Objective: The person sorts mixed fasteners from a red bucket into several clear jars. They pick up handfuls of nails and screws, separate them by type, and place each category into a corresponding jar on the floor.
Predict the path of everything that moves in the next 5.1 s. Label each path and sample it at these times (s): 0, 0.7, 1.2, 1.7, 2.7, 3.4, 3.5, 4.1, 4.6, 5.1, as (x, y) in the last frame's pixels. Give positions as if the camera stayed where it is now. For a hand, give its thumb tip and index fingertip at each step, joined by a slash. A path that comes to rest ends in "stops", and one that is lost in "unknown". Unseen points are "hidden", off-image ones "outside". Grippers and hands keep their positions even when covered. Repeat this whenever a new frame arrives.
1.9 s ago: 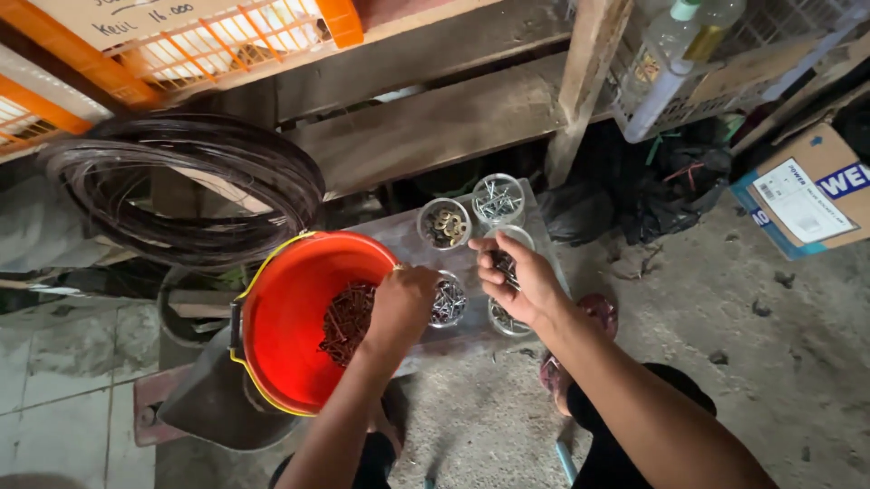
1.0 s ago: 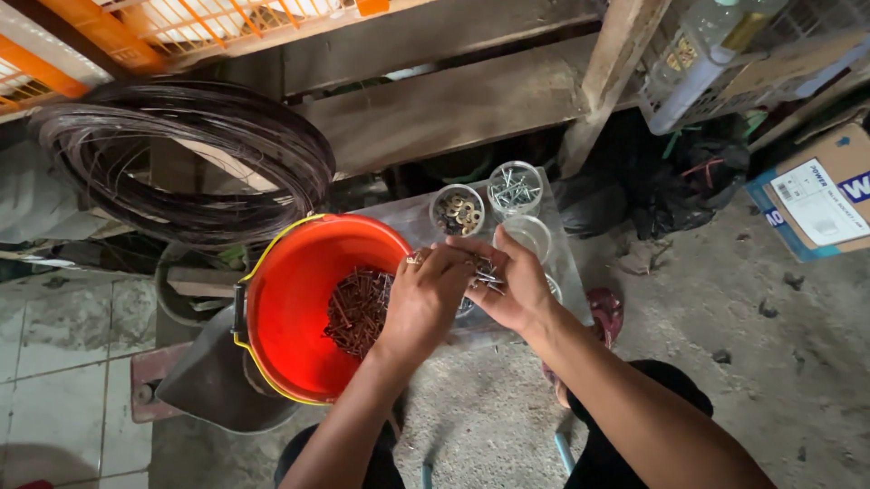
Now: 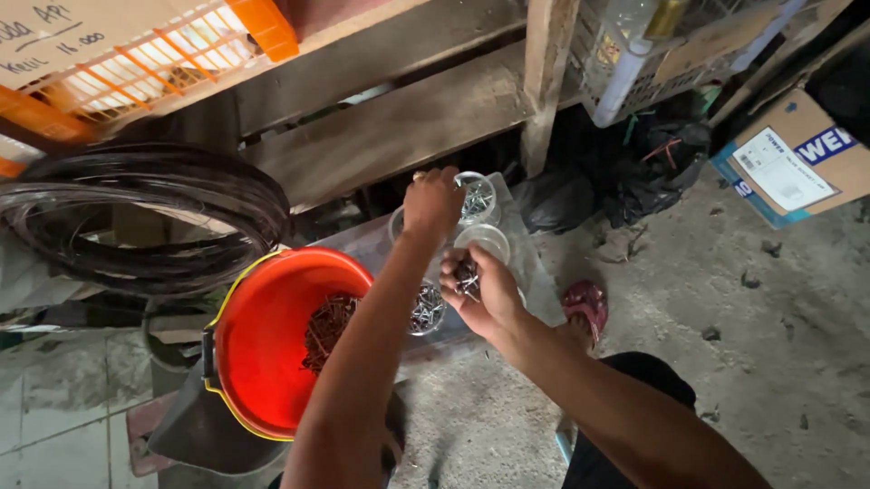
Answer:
handful of short silver screws: (466, 277) (437, 300) (437, 297) (462, 271) (438, 304) (431, 304) (430, 304) (430, 305) (436, 299) (466, 256)
left hand: (460, 188)/(453, 180) (419, 297)/(416, 291) (414, 291)/(413, 289) (412, 222)/(406, 227) (427, 300)/(431, 297) (415, 302)/(415, 293) (416, 302)/(417, 293) (419, 299)/(418, 293) (432, 299)/(416, 286) (382, 274)/(372, 268)
right hand: (470, 242)/(447, 254) (452, 253)/(406, 268) (450, 250)/(408, 268) (476, 230)/(439, 238) (446, 246)/(400, 275) (441, 252)/(398, 281) (443, 250)/(400, 278) (435, 264)/(406, 281) (427, 265)/(404, 280) (467, 221)/(451, 229)

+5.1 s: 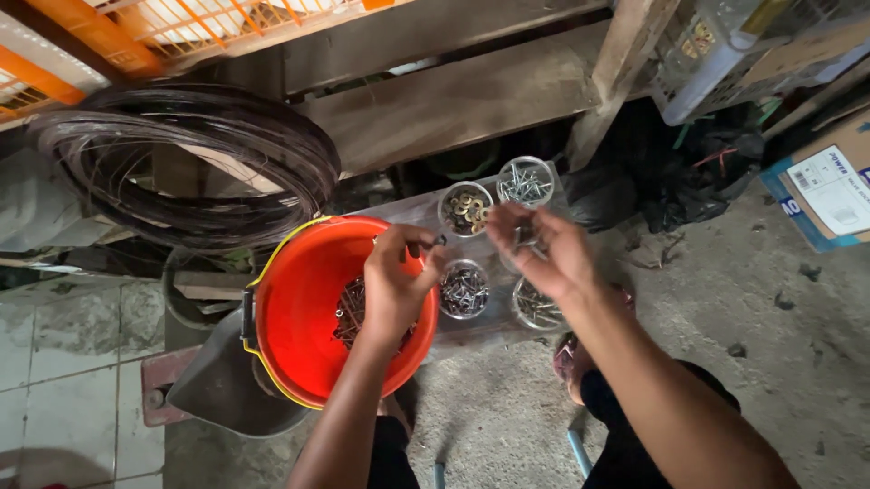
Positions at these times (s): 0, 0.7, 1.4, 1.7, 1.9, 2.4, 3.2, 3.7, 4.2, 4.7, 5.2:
handful of short silver screws: (526, 239) (495, 262) (483, 266) (476, 270) hidden hidden hidden hidden hidden hidden hidden
small black nut: (440, 240) (436, 252) (425, 256) (424, 258) (423, 259) (424, 264) (426, 266) (433, 271) (415, 292) (392, 308) (402, 304)
left hand: (444, 247)/(433, 240) (437, 261)/(428, 253) (422, 263)/(416, 256) (422, 266)/(416, 259) (423, 269)/(416, 261) (422, 276)/(416, 267) (425, 279)/(418, 271) (433, 283)/(423, 273) (413, 302)/(404, 296) (392, 317)/(381, 310) (404, 312)/(392, 307)
right hand: (531, 203)/(514, 209) (511, 225)/(469, 232) (474, 242)/(452, 236) (469, 252)/(452, 244) (470, 257)/(446, 256) (471, 264)/(447, 263) (464, 265)/(453, 257) (508, 336)/(512, 311) (505, 306)/(518, 296) (505, 305)/(511, 299) (495, 319)/(500, 309)

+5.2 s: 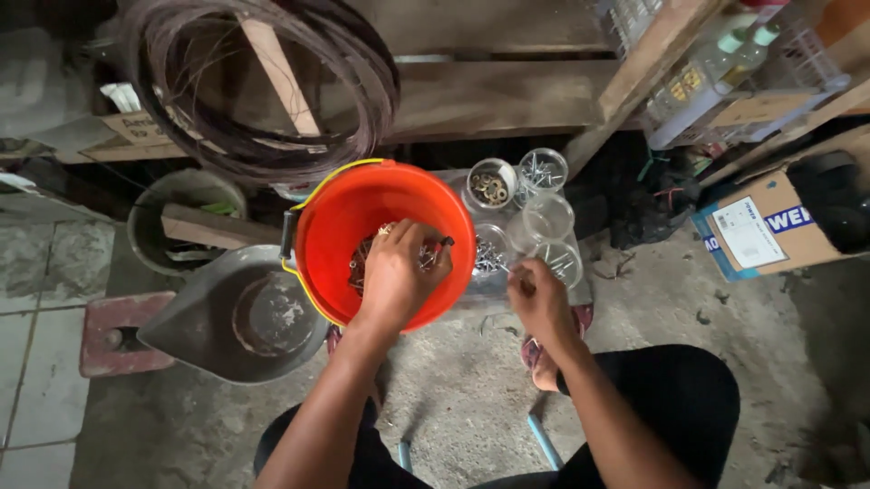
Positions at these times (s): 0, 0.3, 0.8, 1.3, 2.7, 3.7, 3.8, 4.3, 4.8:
small black nut: (447, 242) (468, 249) (482, 240) (494, 243) (493, 193) hidden hidden hidden hidden
left hand: (447, 250)/(438, 243) (469, 257)/(461, 250) (483, 251)/(479, 240) (491, 251)/(490, 241) (493, 203)/(497, 192) (411, 273)/(396, 255) (419, 284)/(404, 262) (416, 300)/(397, 275) (346, 221)/(341, 203)
right hand: (508, 280)/(513, 272) (519, 265)/(502, 246) (517, 242)/(505, 231) (510, 240)/(501, 238) (610, 169)/(606, 159) (569, 183)/(558, 176) (559, 186)/(548, 179) (557, 177)/(544, 173) (442, 259)/(427, 247)

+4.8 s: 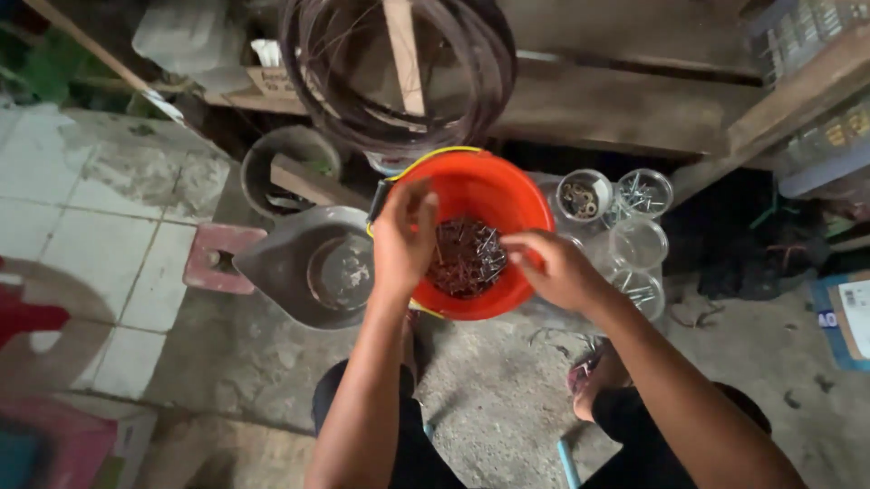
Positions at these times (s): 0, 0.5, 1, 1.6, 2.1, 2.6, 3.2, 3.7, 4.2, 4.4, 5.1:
left hand: (431, 198)/(430, 180) (389, 192)/(387, 170) (393, 191)/(391, 169) (445, 202)/(442, 181) (423, 188)/(423, 161) (399, 202)/(354, 170) (396, 223)/(383, 219) (396, 220)/(386, 215) (386, 186)/(366, 158) (441, 203)/(439, 191) (476, 212)/(487, 215)
right hand: (515, 256)/(502, 242) (453, 256)/(446, 250) (482, 224)/(483, 217) (640, 294)/(635, 271) (644, 257)/(633, 248) (474, 239)/(471, 236) (475, 242)/(476, 233) (490, 261)/(492, 256) (478, 243)/(470, 232) (491, 234)/(491, 215) (503, 240)/(494, 214)

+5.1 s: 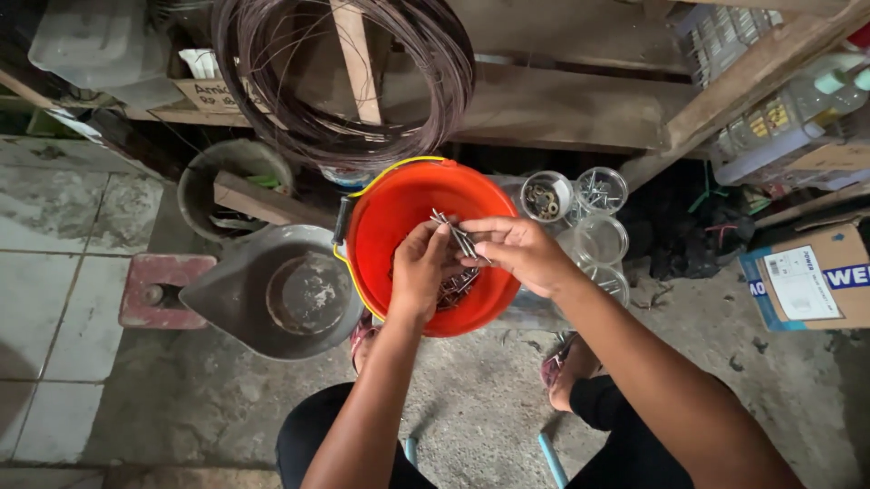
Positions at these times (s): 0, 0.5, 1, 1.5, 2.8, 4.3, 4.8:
bunch of long silver nails: (454, 235) (455, 236) (460, 240) (463, 241) (458, 238) (449, 234) (438, 226)
long silver nail: hidden hidden hidden hidden hidden (463, 236) (518, 251)
left hand: (445, 224)/(456, 226) (446, 228)/(459, 224) (438, 220)/(457, 222) (465, 227)/(470, 227) (446, 225)/(455, 225) (444, 223)/(451, 219) (418, 218)/(438, 208)
right hand: (475, 250)/(462, 224) (473, 248)/(464, 222) (483, 233)/(475, 221) (493, 234)/(487, 224) (600, 237)/(585, 238) (451, 243)/(461, 226) (517, 258)/(518, 250)

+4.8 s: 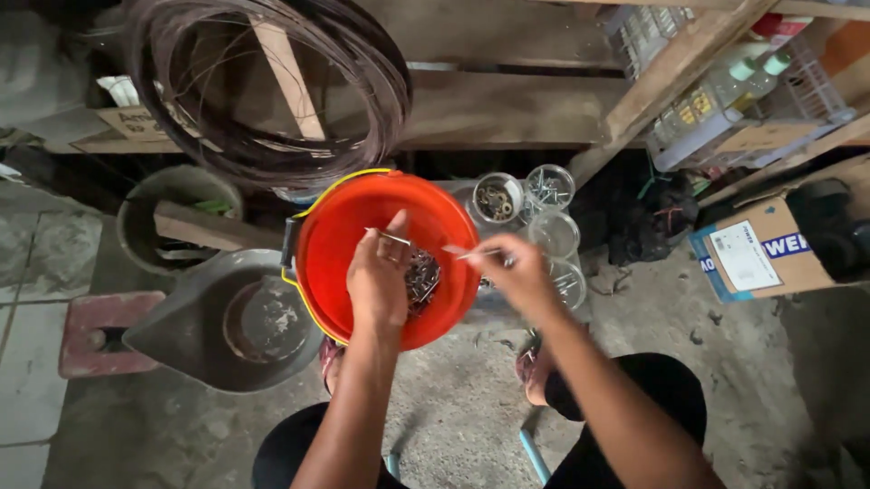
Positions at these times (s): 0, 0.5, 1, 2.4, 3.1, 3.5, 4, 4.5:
bunch of long silver nails: (390, 238) (396, 241) (424, 246) hidden hidden hidden hidden hidden
long silver nail: (472, 254) (564, 239) hidden hidden hidden hidden hidden hidden
long silver nail: (390, 238) (396, 241) (428, 247) (577, 237) hidden hidden hidden hidden
left hand: (368, 231)/(389, 219) (377, 231)/(387, 227) (407, 235)/(407, 230) (368, 231)/(373, 217) (293, 228)/(297, 212) (275, 230)/(279, 214) (278, 231)/(283, 214) (299, 223)/(304, 206)
right hand: (471, 261)/(472, 253) (563, 244)/(557, 238) (561, 226)/(551, 211) (592, 234)/(583, 225) (504, 267)/(499, 257) (392, 279)/(385, 268) (397, 269)/(410, 276) (428, 258)/(417, 237)

